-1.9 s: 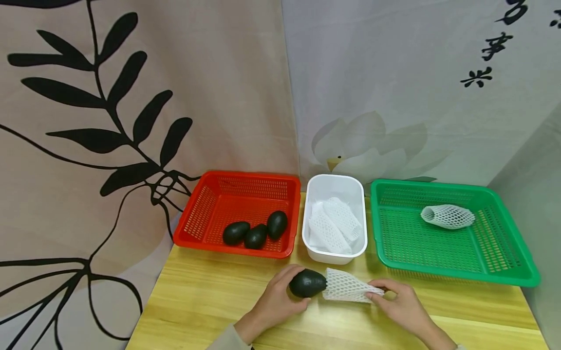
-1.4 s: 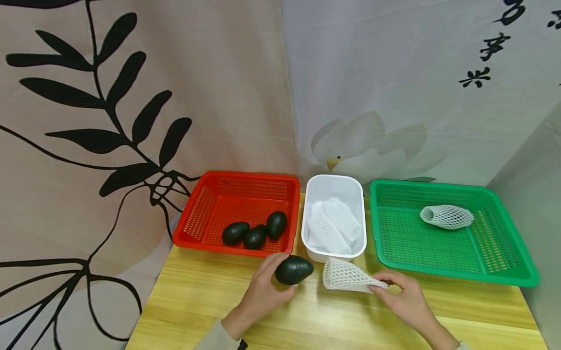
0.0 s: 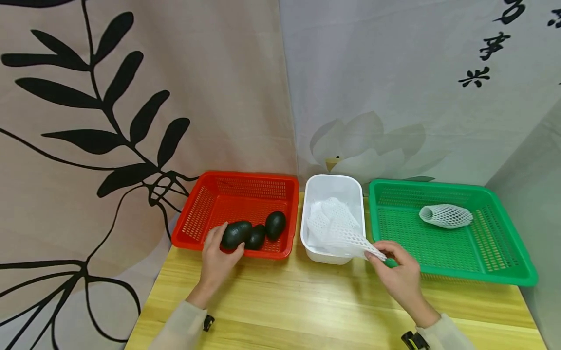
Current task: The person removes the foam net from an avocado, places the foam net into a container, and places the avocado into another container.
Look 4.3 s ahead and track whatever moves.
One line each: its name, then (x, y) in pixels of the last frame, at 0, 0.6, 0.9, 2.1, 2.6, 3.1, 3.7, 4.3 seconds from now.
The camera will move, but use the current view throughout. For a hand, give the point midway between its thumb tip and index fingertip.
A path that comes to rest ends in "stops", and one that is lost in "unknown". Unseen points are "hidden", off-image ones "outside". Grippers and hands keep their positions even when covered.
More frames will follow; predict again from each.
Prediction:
dark green avocado: (237, 234) (220, 225) (217, 222) (211, 226) (212, 228) stops
white foam net: (349, 242) (345, 220) (340, 215) (334, 208) (333, 226) stops
left hand: (232, 234) (216, 225) (212, 222) (206, 225) (207, 227) (208, 231) (207, 231) (206, 225)
right hand: (365, 254) (357, 239) (352, 233) (344, 221) (334, 234) (354, 229) (379, 224) (401, 219)

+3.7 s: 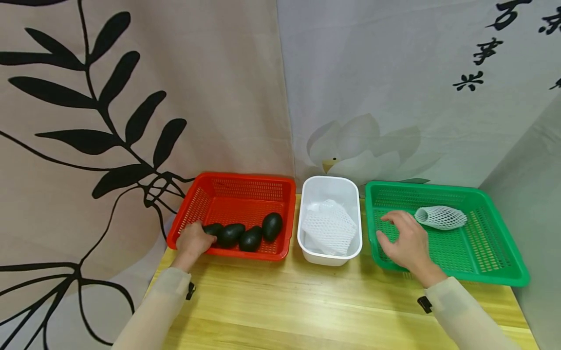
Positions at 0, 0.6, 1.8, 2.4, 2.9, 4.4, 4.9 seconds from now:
dark green avocado: (444, 218) (444, 218) (441, 215) (438, 215) (437, 219) (431, 213) (424, 222)
white foam net: (441, 218) (441, 218) (433, 214) (431, 215) (429, 219) (424, 210) (417, 218)
left hand: (204, 232) (202, 226) (215, 232) (218, 233) (218, 234) (229, 235) (238, 235)
right hand: (375, 225) (397, 221) (428, 212) (434, 216) (432, 221) (425, 214) (417, 223)

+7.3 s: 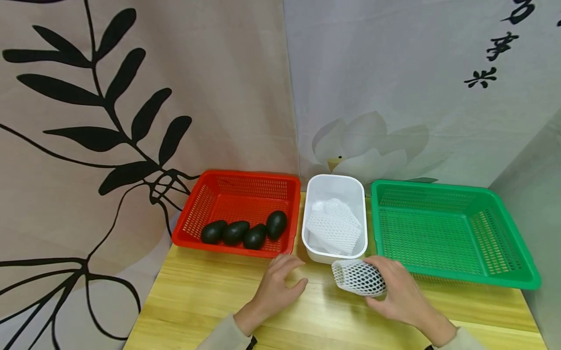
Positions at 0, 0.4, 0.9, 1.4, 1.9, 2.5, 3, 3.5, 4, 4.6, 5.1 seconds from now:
dark green avocado: (366, 279) (353, 287) (344, 291) (347, 293) (349, 295) (341, 297) (335, 299) (330, 301) (323, 299) (313, 291) (304, 284)
white foam net: (359, 277) (348, 285) (339, 290) (342, 292) (348, 295) (346, 297) (342, 299) (339, 299) (339, 297) (347, 292) (354, 291)
left hand: (300, 272) (306, 279) (312, 285) (315, 288) (323, 292) (325, 298) (326, 307) (324, 307) (318, 301) (311, 292) (301, 285)
right hand: (360, 279) (349, 286) (340, 290) (343, 292) (350, 296) (348, 298) (346, 301) (348, 302) (353, 298) (360, 295) (369, 293)

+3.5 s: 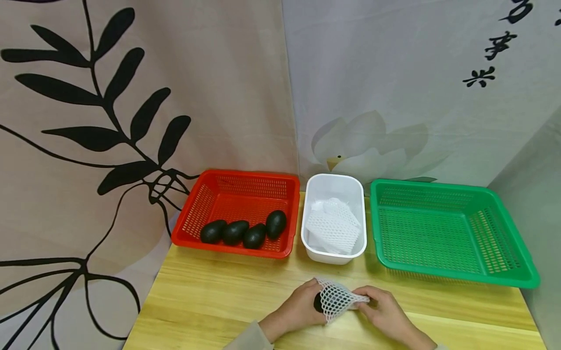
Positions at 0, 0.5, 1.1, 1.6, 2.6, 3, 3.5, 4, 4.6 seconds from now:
dark green avocado: (330, 300) (323, 298) (313, 290) (303, 284) (284, 258) (276, 246) (272, 237) stops
white foam net: (338, 298) (338, 296) (346, 291) (353, 291) (362, 273) (368, 250) (364, 227) (359, 214) (350, 195)
left hand: (323, 307) (318, 301) (311, 292) (301, 285) (282, 260) (273, 247) (268, 238) stops
right hand: (347, 301) (352, 298) (360, 294) (368, 292) (383, 276) (385, 258) (382, 242) (375, 229) (364, 211)

